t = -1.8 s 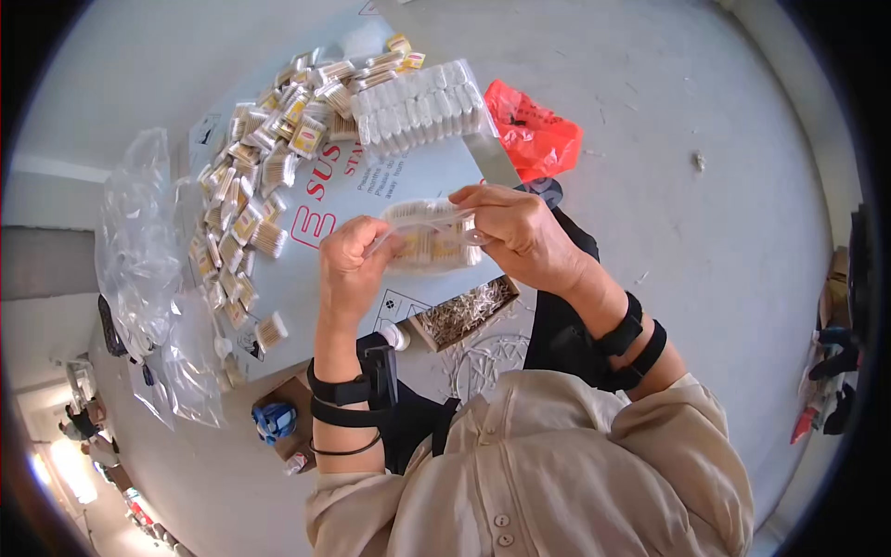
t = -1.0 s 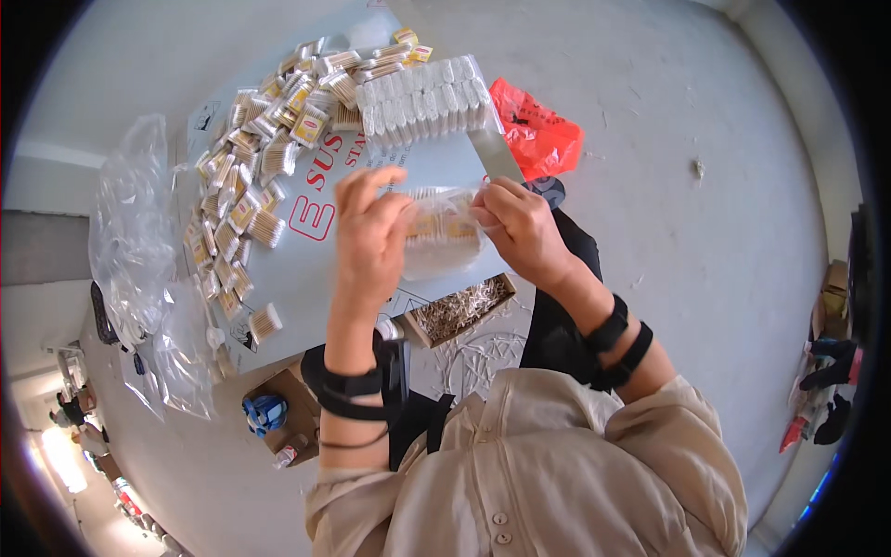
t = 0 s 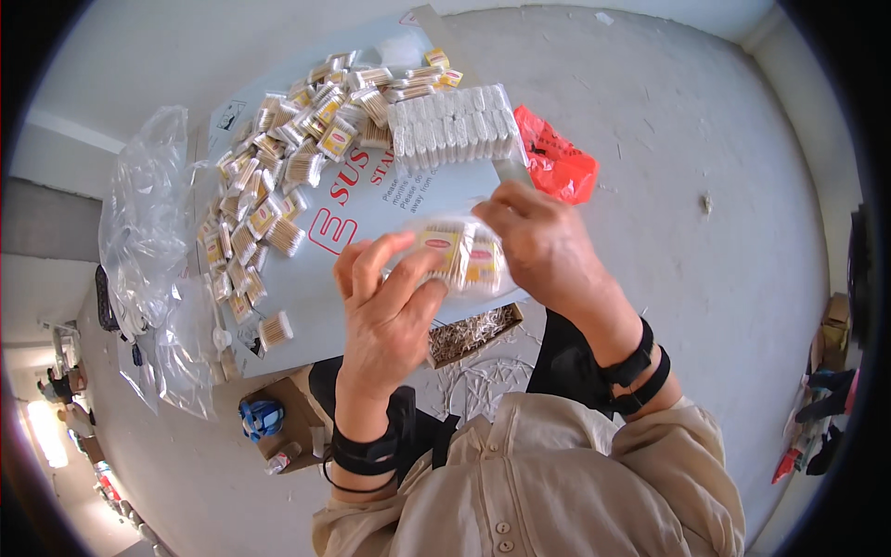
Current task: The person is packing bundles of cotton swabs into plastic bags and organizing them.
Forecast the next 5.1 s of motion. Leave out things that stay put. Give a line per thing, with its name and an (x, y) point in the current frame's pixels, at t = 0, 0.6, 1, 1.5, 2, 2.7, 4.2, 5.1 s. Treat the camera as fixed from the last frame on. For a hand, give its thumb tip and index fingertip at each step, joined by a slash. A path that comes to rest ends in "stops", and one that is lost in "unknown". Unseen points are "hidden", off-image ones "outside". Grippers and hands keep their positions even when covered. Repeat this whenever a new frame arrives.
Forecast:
left hand: (430, 291)/(433, 281) (458, 273)/(457, 262) (442, 245)/(440, 241) (447, 279)/(456, 267) (450, 303)/(452, 303) (462, 299)/(463, 291) (442, 298)/(450, 274) (287, 246)/(278, 257)
right hand: (502, 247)/(474, 227) (518, 258)/(485, 239) (517, 283)/(490, 260) (502, 280)/(497, 264) (462, 287)/(459, 286) (453, 291)/(442, 280) (506, 232)/(508, 213) (507, 225)/(514, 230)

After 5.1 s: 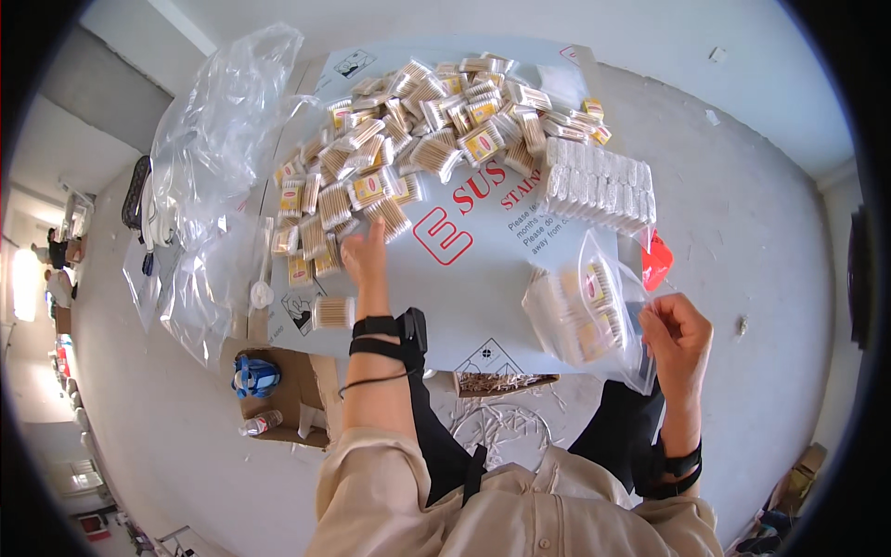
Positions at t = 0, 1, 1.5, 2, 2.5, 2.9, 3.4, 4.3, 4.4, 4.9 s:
clear zip bag of cotton swab packs: (585, 309) (635, 308) (624, 305) (604, 312) (601, 311) (601, 312) (603, 316) (595, 309) (597, 321) (606, 319)
yellow-label cotton swab pack: (388, 219) (571, 343) (596, 350) (485, 311) stops
yellow-label cotton swab pack: (372, 188) (372, 188) (372, 188) (372, 188) (426, 242) (457, 291) (473, 293) stops
yellow-label cotton swab pack: (436, 155) (436, 155) (436, 155) (436, 155) (436, 155) (436, 155) (445, 158) (561, 228) (647, 285) (604, 335)
left hand: (378, 224)/(361, 230) (534, 339)/(562, 321) (600, 355)/(592, 300) (450, 291)/(441, 287) (405, 248)/(399, 239) (439, 285)/(433, 281) (430, 166)/(443, 140) (537, 238)/(538, 214) (604, 289)/(609, 269) (568, 329)/(569, 322)
right hand: (645, 313)/(649, 321) (636, 371)/(631, 349) (624, 369)/(625, 352) (664, 322)/(673, 305) (666, 314)/(661, 311) (659, 313)/(657, 318) (653, 322)/(660, 335) (635, 309)/(637, 326) (632, 309)/(637, 322) (650, 302)/(657, 321)

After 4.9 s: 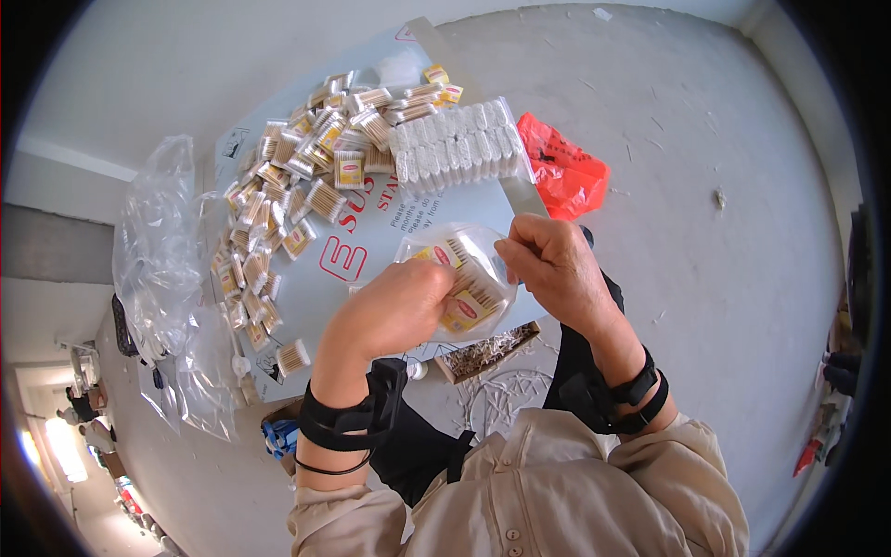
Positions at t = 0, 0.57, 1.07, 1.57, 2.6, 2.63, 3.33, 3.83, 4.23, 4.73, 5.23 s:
yellow-label cotton swab pack: (349, 170) (349, 170) (349, 170) (356, 184) (437, 250) (439, 252) hidden hidden hidden hidden hidden
yellow-label cotton swab pack: hidden hidden hidden hidden hidden hidden (365, 119) (376, 134) (294, 155) (453, 286) (461, 285)
left hand: (442, 304)/(444, 297) (329, 209)/(325, 213) (362, 201)/(331, 189) (345, 200)/(339, 187) (419, 272)/(414, 252) (416, 273)/(413, 255) (415, 228)/(408, 243) (386, 144)/(376, 155) (320, 179)/(309, 166) (442, 335)/(441, 323) (462, 308)/(453, 260)
right hand: (502, 245)/(527, 258) (517, 256)/(534, 274) (521, 260)/(535, 272) (508, 267)/(528, 276) (486, 240)/(504, 258) (487, 240)/(505, 258) (494, 251)/(514, 261) (493, 272)/(512, 278) (493, 253)/(512, 268) (492, 246)/(511, 261) (496, 254)/(516, 264)

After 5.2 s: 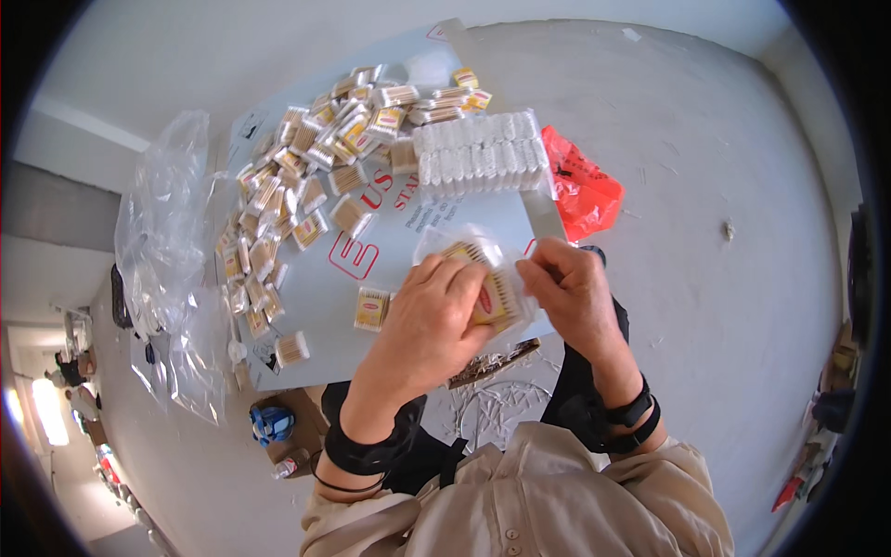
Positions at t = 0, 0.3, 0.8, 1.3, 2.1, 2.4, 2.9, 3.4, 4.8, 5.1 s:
yellow-label cotton swab pack: (404, 313) (404, 313) (409, 314) (486, 281) hidden hidden hidden hidden hidden hidden
yellow-label cotton swab pack: (372, 309) (372, 309) (372, 309) (372, 309) (372, 309) (373, 306) (309, 262) (443, 277) hidden hidden
yellow-label cotton swab pack: hidden (325, 252) (336, 269) stops
left hand: (482, 318)/(479, 269) (340, 263)/(318, 243) (412, 319)/(396, 313) (453, 302)/(438, 286) (392, 262)/(382, 264) (362, 307)/(346, 311) (323, 272)/(311, 255) (425, 268)/(432, 243) (409, 258)/(407, 254) (427, 252)/(422, 252)
right hand: (521, 268)/(540, 280) (530, 261)/(546, 280) (527, 266)/(544, 281) (522, 260)/(541, 277) (535, 261)/(552, 279) (535, 260)/(550, 281) (516, 266)/(538, 273) (517, 249)/(535, 261) (557, 305)/(545, 298) (505, 306)/(479, 264)

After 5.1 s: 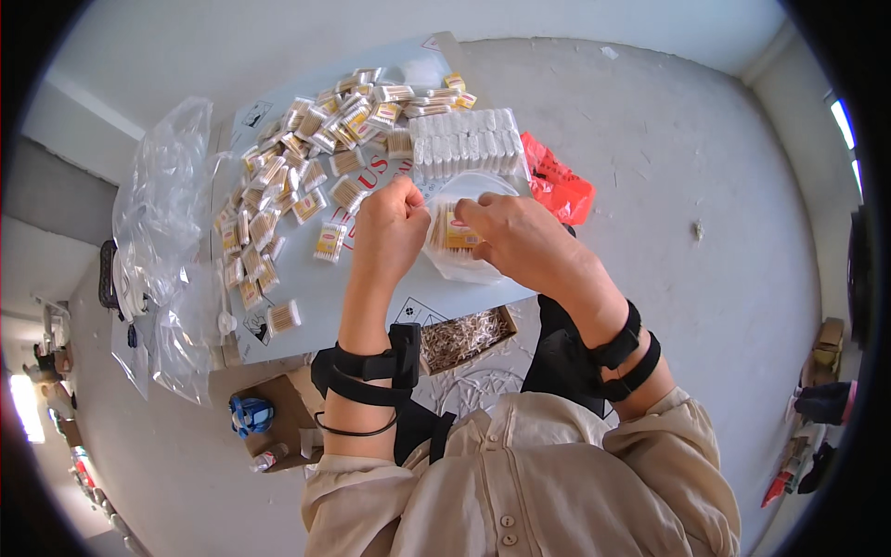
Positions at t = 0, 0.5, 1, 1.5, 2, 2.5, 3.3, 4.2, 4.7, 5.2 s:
clear zip bag of cotton swab packs: (464, 230) (468, 224) (468, 228) (473, 231) (466, 237) (471, 242) (484, 236) (473, 245) (495, 268) (485, 283)
left hand: (418, 208)/(414, 208) (424, 209)/(419, 207) (408, 208)/(403, 203) (471, 263)/(469, 224) (457, 280)/(458, 226) (439, 251)/(442, 243) (445, 227)/(439, 218) (403, 232)/(396, 225) (404, 259)/(419, 258) (415, 267)/(418, 242)
right hand: (485, 252)/(463, 214) (461, 249)/(440, 226) (519, 249)/(525, 232) (499, 266)/(478, 243) (509, 267)/(489, 230) (511, 252)/(502, 242) (508, 224)/(514, 214) (491, 215)/(493, 219) (559, 237)/(557, 249) (553, 307)/(549, 298)

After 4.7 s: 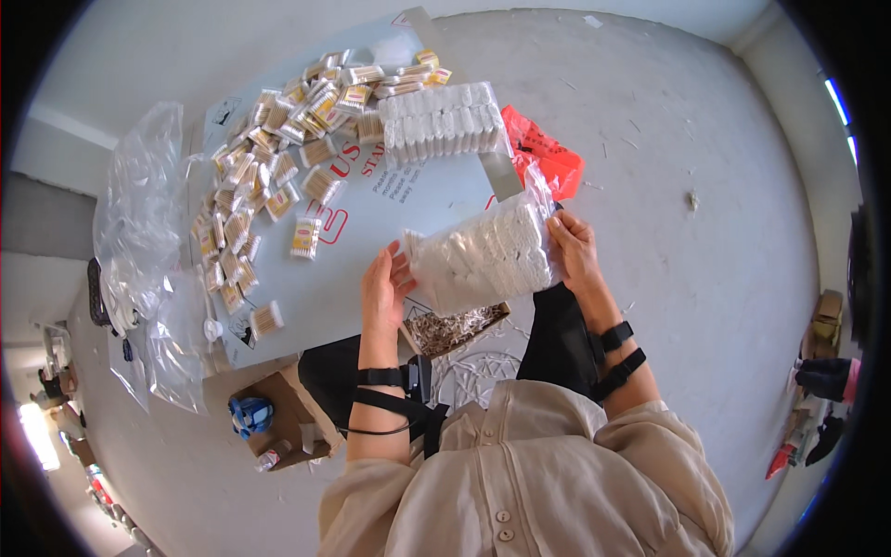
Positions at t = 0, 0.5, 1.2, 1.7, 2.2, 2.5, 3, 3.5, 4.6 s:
clear zip bag of cotton swab packs: (482, 253) (470, 271) (474, 280) (472, 283) (476, 281) (476, 280) (477, 253) stops
left hand: (385, 248)/(402, 246) (394, 260)/(397, 231) (409, 254)/(418, 242) (399, 254)/(422, 236) (413, 266)/(413, 250) (407, 259)/(397, 245) (393, 246)/(387, 248) (396, 257)/(396, 249) (409, 254)/(397, 275)
right hand: (549, 217)/(547, 231) (546, 292)/(541, 283) (531, 303)/(528, 290) (531, 306)/(527, 294) (531, 305)/(528, 294) (535, 304)/(532, 295) (556, 263)/(551, 256) (543, 259)/(540, 248) (537, 261)/(535, 252)

